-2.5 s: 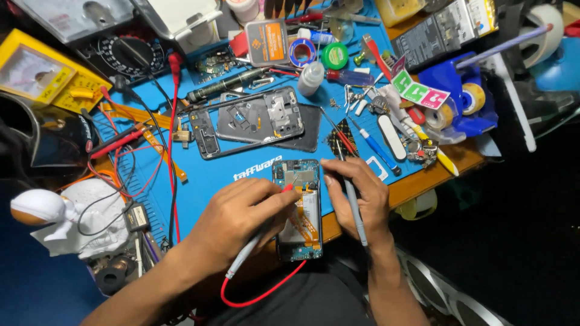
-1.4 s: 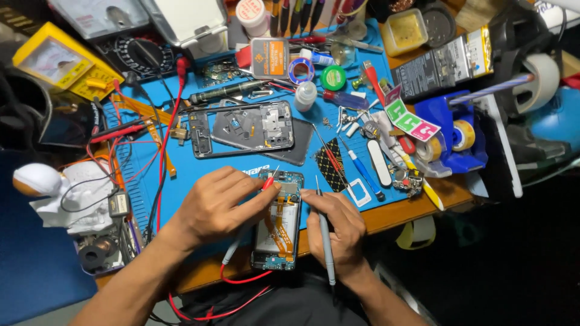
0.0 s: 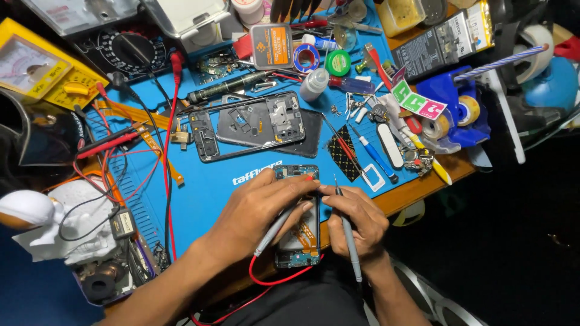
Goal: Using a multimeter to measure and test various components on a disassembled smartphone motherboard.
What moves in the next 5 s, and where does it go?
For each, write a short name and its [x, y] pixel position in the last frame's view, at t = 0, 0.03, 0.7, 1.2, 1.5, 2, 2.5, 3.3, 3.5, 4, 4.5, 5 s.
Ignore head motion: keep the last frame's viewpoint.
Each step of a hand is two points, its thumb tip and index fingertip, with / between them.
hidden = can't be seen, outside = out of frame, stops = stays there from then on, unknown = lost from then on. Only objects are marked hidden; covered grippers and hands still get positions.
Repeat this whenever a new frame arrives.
gray multimeter probe with red tip and lead: [279, 224] [279, 224] [279, 227] [272, 218] [276, 224] [291, 220] [295, 221] [290, 221] [294, 217] [293, 218] [295, 242] [299, 236]
gray multimeter probe with black tip and lead: [348, 234] [348, 234] [351, 231] [354, 223] [354, 227] [349, 228] [350, 229] [345, 228] [345, 228] [355, 221] [352, 215] [352, 214]
left hand: [309, 205]/[317, 184] [309, 205]/[317, 183] [307, 211]/[321, 192] [301, 196]/[310, 179] [303, 210]/[302, 193] [299, 199]/[312, 179] [302, 196]/[315, 179] [299, 196]/[311, 180] [303, 194]/[314, 177] [302, 197]/[311, 180] [309, 216]/[319, 202] [310, 209]/[318, 198]
right hand: [338, 208]/[327, 199] [338, 208]/[327, 199] [336, 204]/[327, 195] [323, 189]/[331, 186] [325, 196]/[329, 189] [329, 195]/[330, 192] [329, 195]/[330, 193] [328, 195]/[328, 194] [327, 195]/[328, 193] [331, 192]/[339, 186] [323, 186]/[325, 177] [320, 185]/[324, 176]

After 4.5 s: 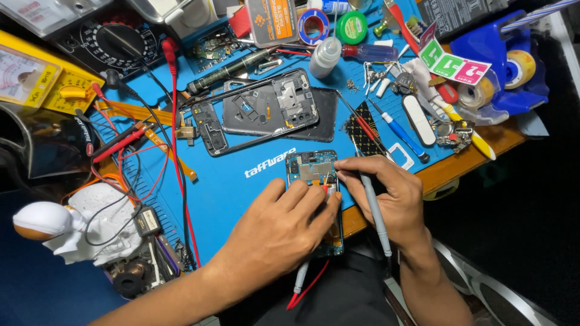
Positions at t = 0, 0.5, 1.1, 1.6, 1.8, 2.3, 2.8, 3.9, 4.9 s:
gray multimeter probe with red tip and lead: [312, 238] [316, 231] [319, 228] [316, 230] [317, 239] [316, 253] [319, 246] [310, 248] [308, 249]
left hand: [325, 209]/[336, 193] [326, 200]/[335, 188] [325, 196]/[331, 185] [324, 203]/[333, 182] [322, 209]/[334, 189] [326, 228]/[339, 206] [326, 220]/[336, 200] [322, 223]/[323, 206] [316, 222]/[321, 206]
right hand: [340, 174]/[342, 163] [337, 173]/[340, 163] [340, 174]/[343, 161] [336, 178]/[342, 161] [335, 177]/[345, 160] [341, 178]/[348, 160] [337, 187]/[347, 165] [336, 191]/[343, 172] [334, 181]/[345, 164]

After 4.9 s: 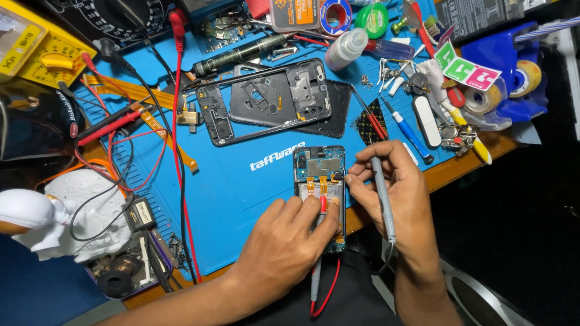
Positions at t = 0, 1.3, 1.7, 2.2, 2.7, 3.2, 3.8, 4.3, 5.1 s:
gray multimeter probe with red tip and lead: [319, 245] [330, 242] [333, 240] [334, 239] [334, 231] [335, 228] [336, 227] [335, 227] [336, 221]
gray multimeter probe with black tip and lead: [382, 192] [404, 196] [415, 194] [412, 195] [397, 196] [381, 195] [366, 198] [365, 195] [387, 191]
left hand: [328, 217]/[334, 201] [336, 218]/[346, 197] [346, 217]/[348, 196] [353, 219]/[350, 192] [351, 210]/[346, 184] [336, 203]/[342, 178] [330, 198]/[340, 177] [330, 198]/[340, 177] [348, 211]/[342, 172]
right hand: [346, 176]/[358, 159] [357, 169]/[364, 156] [355, 165]/[361, 156] [352, 163]/[358, 154] [350, 164]/[357, 155] [347, 163]/[357, 154] [342, 161]/[352, 155] [341, 161]/[353, 157] [348, 164]/[366, 149]

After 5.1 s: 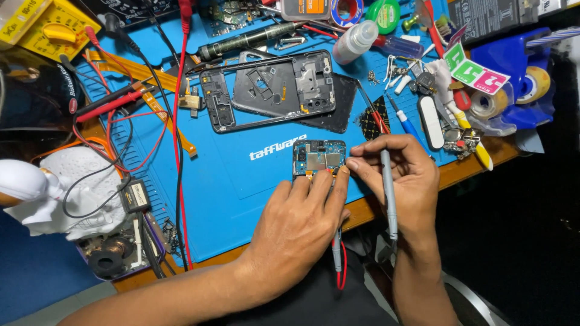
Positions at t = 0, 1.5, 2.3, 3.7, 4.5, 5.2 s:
gray multimeter probe with black tip and lead: [389, 187] [354, 174] [371, 177] stops
left hand: [346, 209]/[343, 169] [339, 196]/[339, 169] [350, 206]/[347, 166] [351, 205]/[346, 164] stops
right hand: [349, 162]/[368, 148] [347, 160]/[354, 140] [376, 154]/[362, 132] [347, 158]/[353, 158] stops

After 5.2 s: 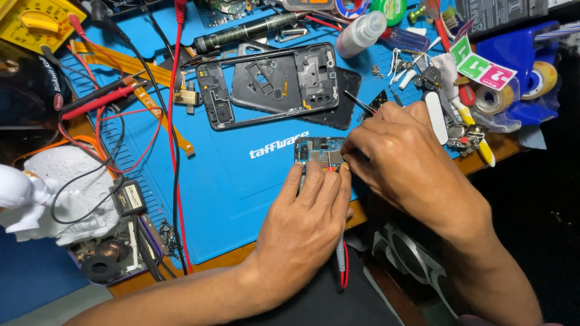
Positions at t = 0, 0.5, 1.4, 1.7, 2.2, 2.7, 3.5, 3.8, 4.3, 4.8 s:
opened smartphone with exposed motherboard: [320, 190] [319, 189] [327, 191] [332, 193] [332, 193] [328, 194] [349, 196] [344, 193] [348, 202] [310, 196]
gray multimeter probe with red tip and lead: [336, 217] [335, 217] [329, 244] [257, 226] [260, 205] [252, 239] [288, 202] [283, 201] [272, 211] [240, 214]
gray multimeter probe with black tip and lead: [381, 182] [381, 182] [381, 182] [416, 174] [447, 243] [380, 233] [413, 251] [404, 258] [433, 270] [392, 248]
left hand: [350, 201]/[345, 164] [351, 203]/[347, 162] [363, 219]/[360, 183] [287, 182]/[294, 154] [284, 171]/[291, 156] [277, 200]/[286, 191] [318, 195]/[324, 163] [317, 189]/[320, 159] [309, 197]/[313, 162] [274, 193]/[275, 160]
right hand: [346, 155]/[357, 158] [352, 159]/[354, 152] [385, 153]/[399, 148] [382, 167]/[377, 149] [402, 242]/[398, 213] [316, 258]/[344, 218] [346, 250]/[368, 239] [351, 240]/[367, 245] [381, 251]/[386, 237] [369, 227]/[364, 215]

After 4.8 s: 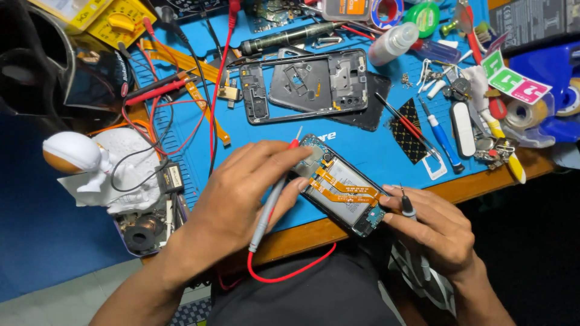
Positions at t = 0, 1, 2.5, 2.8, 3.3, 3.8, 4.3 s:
opened smartphone with exposed motherboard: [339, 186] [334, 176] [328, 169] [331, 171] [338, 171] [341, 168] [330, 168]
gray multimeter probe with red tip and lead: [273, 197] [272, 208] [271, 211] [274, 207] [276, 207] [268, 215] [269, 215]
gray multimeter probe with black tip and lead: [416, 234] [387, 208] [363, 173] [366, 172] [396, 172] [452, 201] [359, 169]
left hand: [305, 181]/[309, 151] [300, 179]/[298, 170] [303, 183]/[301, 175] [304, 181]/[304, 171] [306, 181]/[306, 168] [299, 181]/[292, 177] [297, 180]/[287, 180]
right hand: [392, 227]/[387, 215] [340, 225]/[366, 187] [328, 148]/[340, 151] [329, 150]/[339, 148] [352, 161]/[364, 147] [433, 191]/[429, 161] [321, 159]/[331, 141]

